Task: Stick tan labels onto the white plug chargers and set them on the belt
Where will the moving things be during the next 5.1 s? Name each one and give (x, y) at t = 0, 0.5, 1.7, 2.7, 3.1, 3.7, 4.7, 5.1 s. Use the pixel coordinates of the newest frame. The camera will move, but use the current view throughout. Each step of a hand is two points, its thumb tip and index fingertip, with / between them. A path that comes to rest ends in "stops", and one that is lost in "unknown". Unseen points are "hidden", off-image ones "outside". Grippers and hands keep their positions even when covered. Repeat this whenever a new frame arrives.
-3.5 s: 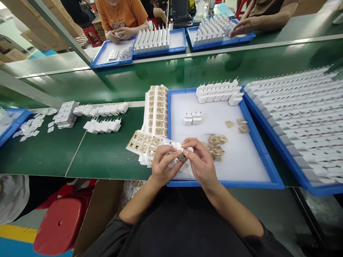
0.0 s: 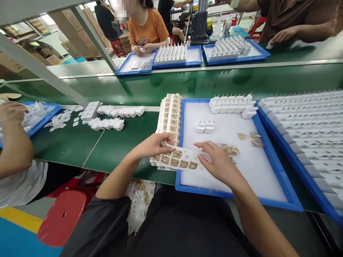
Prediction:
white plug charger: (200, 128) (200, 128) (200, 128) (200, 128) (200, 128) (201, 126) (198, 158) (195, 156)
sheet of tan labels: (185, 158) (194, 159) (197, 156) (196, 149) (198, 149) stops
tan label: hidden hidden hidden (200, 148) (200, 155) (211, 150) (208, 163) (205, 162)
left hand: (176, 149)/(174, 147) (184, 151)/(184, 142) (192, 160)/(194, 147) (196, 154)/(196, 149) (199, 159)/(198, 154) (203, 131)/(206, 124) (198, 165)/(201, 150) (197, 166)/(198, 145)
right hand: (200, 153)/(193, 146) (189, 156)/(185, 158) (192, 159)/(190, 154) (204, 149)/(204, 142) (205, 152)/(201, 149) (219, 151)/(215, 148) (215, 157)/(211, 160) (209, 157)/(208, 158)

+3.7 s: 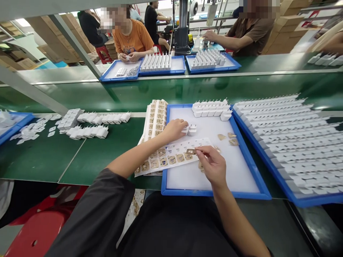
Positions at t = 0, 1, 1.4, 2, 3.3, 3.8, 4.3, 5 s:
white plug charger: (184, 129) (179, 160) (176, 158) (176, 157) (177, 156) (177, 155) (180, 156) (177, 158)
tan label: (191, 151) (186, 163) (184, 162) (180, 158) (178, 156) (177, 158) (180, 160) (177, 162)
left hand: (186, 134)/(188, 127) (179, 167)/(182, 152) (178, 167)/(178, 147) (179, 167)/(177, 151) (178, 164)/(176, 151) (179, 165)/(172, 154) (180, 163)/(178, 158) (179, 167)/(173, 155)
right hand: (198, 151)/(194, 149) (192, 158)/(190, 160) (187, 158)/(186, 159) (186, 155)/(184, 154) (180, 154)/(181, 150) (183, 154)/(176, 147) (182, 154)/(179, 153) (182, 163)/(181, 165)

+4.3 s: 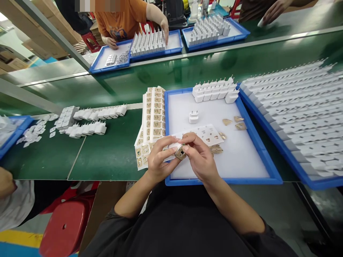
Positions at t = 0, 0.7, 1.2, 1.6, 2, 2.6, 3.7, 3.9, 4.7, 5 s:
white plug charger: (180, 150) (176, 151) (118, 125) (107, 127) stops
white plug charger: (193, 118) (193, 118) (193, 118) (193, 118) (193, 118) (193, 118) (193, 118) (193, 118) (193, 114) (190, 129)
sheet of tan labels: (179, 138) (179, 138) (179, 138) (179, 138) (176, 147) (178, 149) (164, 153) stops
tan label: (181, 153) (178, 155) (220, 137) (218, 134) hidden hidden hidden hidden hidden hidden
tan label: hidden hidden hidden hidden hidden hidden hidden hidden (184, 161) (191, 158)
left hand: (183, 155)/(179, 151) (181, 159)/(173, 147) (122, 127)/(120, 121) (118, 127)/(113, 124) (160, 145)/(159, 135) (176, 159)/(178, 147) (165, 155)/(171, 147) (165, 155)/(171, 147) (195, 122)/(202, 108) (190, 133)/(189, 121)
right hand: (184, 146)/(179, 144) (183, 156)/(182, 158) (220, 147)/(222, 146) (220, 140)/(220, 137) (186, 146)/(182, 142) (184, 156)/(182, 150) (170, 156)/(166, 155) (171, 154)/(169, 157) (188, 157)/(188, 159) (196, 152)/(195, 153)

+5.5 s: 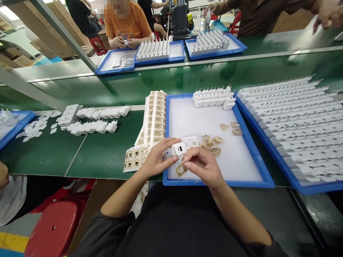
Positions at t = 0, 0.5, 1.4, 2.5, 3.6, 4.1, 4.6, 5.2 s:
white plug charger: (179, 149) (180, 151) (179, 150) (179, 147) (179, 150) (179, 152) (179, 153) (142, 131)
tan label: (181, 170) (184, 154) (180, 151) (179, 149) (179, 154) (179, 156) (180, 156) (211, 144)
left hand: (178, 157)/(181, 141) (181, 159)/(184, 143) (180, 158)/(184, 142) (176, 153)/(181, 140) (181, 156)/(180, 148) (181, 156)/(180, 149) (181, 159)/(180, 149) (145, 134)/(141, 125)
right hand: (185, 162)/(186, 163) (189, 147)/(190, 148) (186, 146)/(187, 148) (173, 154)/(178, 137) (182, 148)/(178, 148) (182, 150)/(179, 148) (184, 149)/(181, 146) (214, 144)/(213, 143)

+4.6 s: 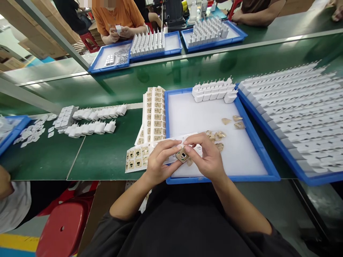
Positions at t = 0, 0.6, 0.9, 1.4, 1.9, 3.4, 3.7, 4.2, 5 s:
white plug charger: (182, 152) (142, 131) (122, 124) (119, 124) stops
white plug charger: hidden (197, 97) (197, 97) (201, 96) (187, 116) (182, 122) (185, 119) (186, 151) (181, 153)
tan label: (183, 155) (213, 139) (211, 141) hidden hidden hidden hidden hidden hidden
tan label: hidden hidden hidden hidden hidden (181, 167) (189, 165) (191, 173) (189, 156)
left hand: (184, 157)/(183, 148) (146, 134)/(140, 125) (122, 128)/(119, 124) (131, 127)/(128, 126) (156, 146)/(156, 140) (172, 138)/(173, 120) (188, 123)/(191, 116) (180, 156)/(182, 145) (185, 158)/(181, 146)
right hand: (187, 147)/(184, 144) (217, 140)/(215, 139) (214, 140)/(212, 138) (206, 100)/(203, 92) (187, 110)/(186, 110) (186, 165)/(186, 166) (193, 161)/(194, 164) (196, 167)/(197, 167) (195, 149)/(196, 150)

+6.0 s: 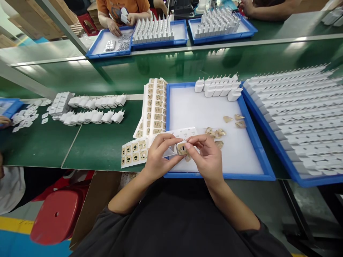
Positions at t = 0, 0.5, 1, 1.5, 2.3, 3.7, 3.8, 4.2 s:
white plug charger: (180, 147) (178, 146) (178, 145) (179, 143) (179, 144) (133, 118) (128, 115) (120, 114)
tan label: (182, 148) (180, 148) (178, 146) (180, 146) (179, 147) (209, 136) (206, 138) (205, 136)
left hand: (185, 152)/(182, 140) (183, 151)/(182, 140) (179, 149)/(176, 139) (178, 147)/(177, 142) (182, 148)/(177, 142) (134, 125)/(130, 117) (129, 121)/(124, 117) (123, 120)/(116, 116)
right hand: (188, 143)/(189, 143) (184, 143)/(186, 142) (173, 152)/(179, 136) (177, 148)/(179, 138) (184, 144)/(180, 139) (214, 136)/(212, 133) (213, 136)/(211, 133) (212, 136)/(209, 135)

